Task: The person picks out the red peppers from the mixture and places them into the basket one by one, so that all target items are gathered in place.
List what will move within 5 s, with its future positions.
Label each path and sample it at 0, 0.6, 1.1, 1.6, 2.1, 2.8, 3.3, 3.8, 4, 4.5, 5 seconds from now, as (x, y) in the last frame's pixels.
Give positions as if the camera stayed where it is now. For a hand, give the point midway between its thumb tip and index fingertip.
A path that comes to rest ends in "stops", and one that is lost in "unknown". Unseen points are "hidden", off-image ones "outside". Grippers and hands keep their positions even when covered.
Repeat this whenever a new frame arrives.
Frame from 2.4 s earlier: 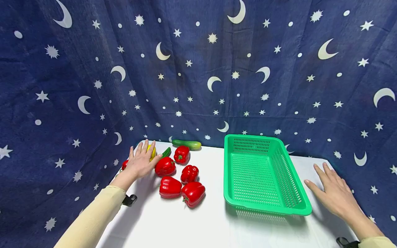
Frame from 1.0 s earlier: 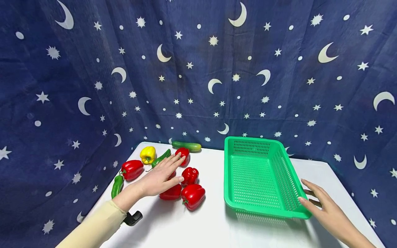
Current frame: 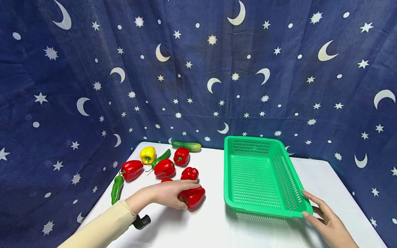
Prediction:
red bell pepper: (193, 197) (194, 197) (196, 198) (198, 200) (199, 201) (199, 202) (200, 202) (200, 202) (200, 202) (200, 201) (203, 178)
left hand: (193, 198) (195, 198) (199, 198) (200, 198) (203, 201) (203, 203) (202, 202) (203, 203) (203, 203) (202, 201) (206, 176)

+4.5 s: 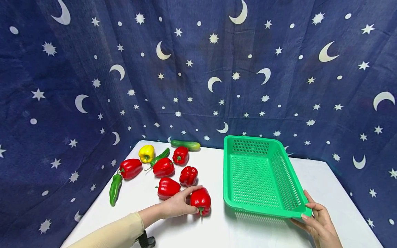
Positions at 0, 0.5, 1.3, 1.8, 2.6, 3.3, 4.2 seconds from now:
red bell pepper: (200, 200) (203, 177) (239, 152) (254, 146) (275, 152) (264, 162) (264, 162)
left hand: (202, 200) (205, 176) (240, 151) (255, 145) (277, 150) (265, 160) (264, 160)

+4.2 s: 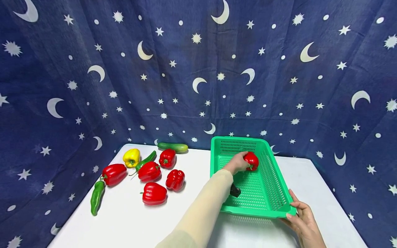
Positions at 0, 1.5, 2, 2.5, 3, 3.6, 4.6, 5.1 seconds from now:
left hand: (251, 160) (253, 149) (259, 147) (255, 149) (252, 156) (230, 158) (176, 164) (175, 173)

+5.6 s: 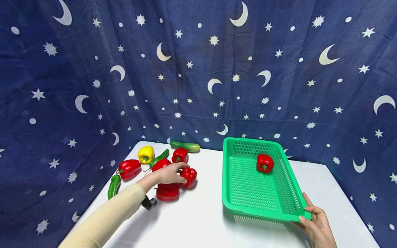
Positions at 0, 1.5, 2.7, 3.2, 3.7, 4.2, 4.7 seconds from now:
red bell pepper: (189, 178) (188, 176) (187, 175) (190, 173) (195, 168) (204, 158) (221, 146)
left hand: (189, 176) (190, 174) (187, 173) (190, 171) (196, 165) (203, 156) (220, 145)

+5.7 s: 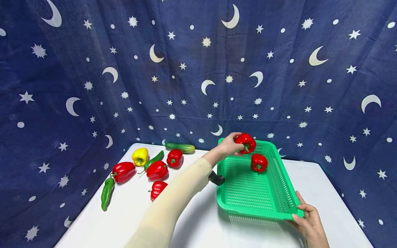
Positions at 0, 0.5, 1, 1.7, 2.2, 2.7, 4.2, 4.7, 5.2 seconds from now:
red bell pepper: (245, 143) (243, 150) (242, 160) stops
left hand: (244, 142) (245, 149) (244, 158) (244, 160) (243, 158) (243, 154) (242, 145) (220, 145) (197, 146)

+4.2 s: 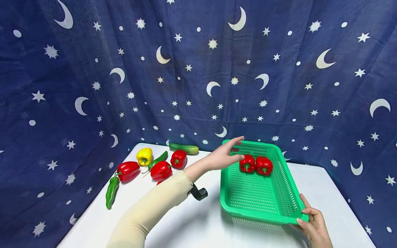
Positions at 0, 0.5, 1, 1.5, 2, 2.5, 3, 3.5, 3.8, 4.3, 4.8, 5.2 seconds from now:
left hand: (247, 146) (225, 146) (201, 147) (178, 147) (165, 161) (162, 167) (165, 168) (166, 170) (167, 171) (166, 171) (166, 170) (165, 167)

